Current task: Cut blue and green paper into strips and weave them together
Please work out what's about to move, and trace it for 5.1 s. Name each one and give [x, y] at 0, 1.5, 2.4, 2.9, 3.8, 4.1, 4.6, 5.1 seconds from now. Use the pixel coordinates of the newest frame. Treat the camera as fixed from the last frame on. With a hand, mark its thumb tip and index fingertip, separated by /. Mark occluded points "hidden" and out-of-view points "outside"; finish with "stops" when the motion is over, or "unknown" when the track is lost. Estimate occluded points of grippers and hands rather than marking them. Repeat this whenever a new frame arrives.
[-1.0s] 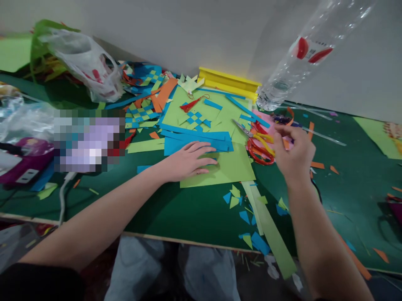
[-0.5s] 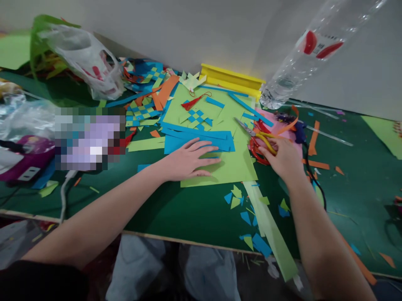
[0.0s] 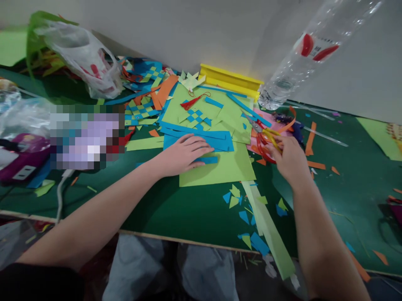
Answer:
scissors with red and yellow handles: [264, 134] [248, 165] [244, 165] [238, 167] [243, 165] [243, 165] [247, 165] [243, 165]
blue paper strip: [207, 161] [208, 161] [207, 162] [208, 161] [213, 160] [216, 159] stops
left hand: [205, 163]/[213, 150] [193, 156]/[216, 157] [193, 156]/[214, 159] [193, 156]/[214, 159] [200, 160]/[216, 160] [202, 161]/[218, 160] [206, 166]/[217, 158] [207, 167]/[218, 158]
right hand: [266, 144]/[271, 138] [252, 174]/[249, 157] [248, 173]/[246, 156] [240, 175]/[239, 159] [248, 174]/[245, 158] [249, 174]/[245, 157] [255, 173]/[249, 156] [248, 173]/[245, 157]

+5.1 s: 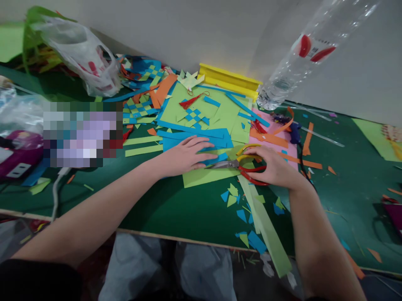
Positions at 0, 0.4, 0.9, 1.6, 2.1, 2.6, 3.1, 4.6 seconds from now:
scissors with red and yellow handles: [241, 164] [243, 164] [243, 164] [238, 163] [237, 165] [233, 166] [229, 168] [237, 166]
left hand: [205, 165]/[216, 157] [206, 166]/[210, 166] [207, 165]/[208, 167] [201, 160]/[213, 160] [200, 161]/[212, 160] [200, 161]/[213, 160] [200, 160]/[213, 160] [204, 159]/[215, 154]
right hand: [246, 173]/[243, 157] [249, 173]/[245, 156] [250, 172]/[246, 156] [244, 172]/[240, 155] [243, 173]/[239, 157] [239, 176]/[236, 160] [233, 177]/[231, 163] [241, 175]/[240, 160]

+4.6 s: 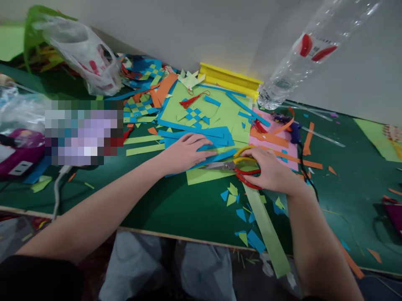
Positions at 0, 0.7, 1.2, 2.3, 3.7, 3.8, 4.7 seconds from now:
scissors with red and yellow handles: [237, 166] [239, 164] [239, 164] [228, 168] [230, 165] [229, 165] [227, 167]
left hand: [204, 158]/[215, 153] [201, 159]/[213, 157] [198, 158]/[214, 158] [198, 157]/[213, 157] [196, 155]/[214, 155] stops
right hand: [241, 174]/[241, 160] [243, 173]/[242, 158] [243, 173]/[241, 157] [232, 176]/[230, 163] [235, 173]/[233, 159] [233, 173]/[232, 160] [231, 175]/[231, 162]

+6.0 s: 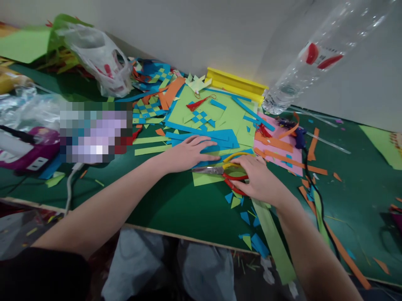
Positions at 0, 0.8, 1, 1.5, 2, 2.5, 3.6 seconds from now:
scissors with red and yellow handles: [226, 171] [224, 173] [224, 173] [223, 176] [227, 171] [232, 169] [268, 146]
blue paper strip: [223, 158] [226, 157] [227, 156] [226, 156] [229, 153] [230, 153] [224, 157]
light green paper sheet: [211, 179] [209, 180] [209, 180] [209, 181] [212, 177] [212, 176] [225, 167]
left hand: [204, 160]/[219, 159] [203, 161]/[219, 159] [203, 161]/[219, 160] [199, 156]/[219, 160] [207, 161]/[213, 157] [203, 159]/[215, 159] [205, 165]/[209, 155]
right hand: [230, 179]/[230, 167] [230, 183]/[229, 170] [229, 183]/[228, 170] [228, 186]/[227, 173] [230, 179]/[232, 166] [236, 177]/[236, 164] [269, 154]/[281, 146]

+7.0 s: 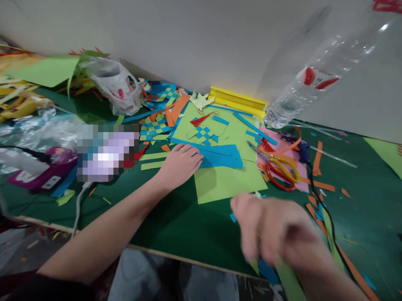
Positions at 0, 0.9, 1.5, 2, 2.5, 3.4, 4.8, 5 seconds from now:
blue paper strip: [210, 164] [219, 163] [218, 183] [216, 172] [218, 171] [218, 168] stops
left hand: [201, 161]/[202, 158] [200, 160]/[203, 159] [222, 175]/[219, 180] [217, 174]/[219, 174] [214, 173]/[215, 168] [207, 168]/[211, 165] [205, 166]/[203, 165] [204, 162]/[202, 161]

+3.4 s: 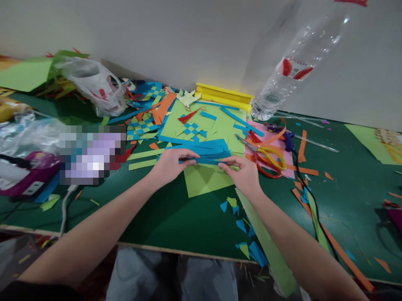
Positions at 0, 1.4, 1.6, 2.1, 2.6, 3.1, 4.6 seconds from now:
blue paper strip: [206, 161] [207, 159] [205, 158] [206, 157] [209, 165] [216, 163] [210, 162]
left hand: [195, 161]/[199, 159] [193, 160]/[192, 159] [192, 156]/[190, 156] [191, 154]/[192, 155] [200, 161]/[204, 160] [202, 166]/[208, 165] [200, 161]/[199, 156]
right hand: [219, 164]/[220, 163] [222, 161]/[222, 162] [221, 164]/[220, 167] [223, 164]/[220, 158] [221, 167]/[222, 171] [228, 165]/[226, 161] [221, 168]/[215, 164]

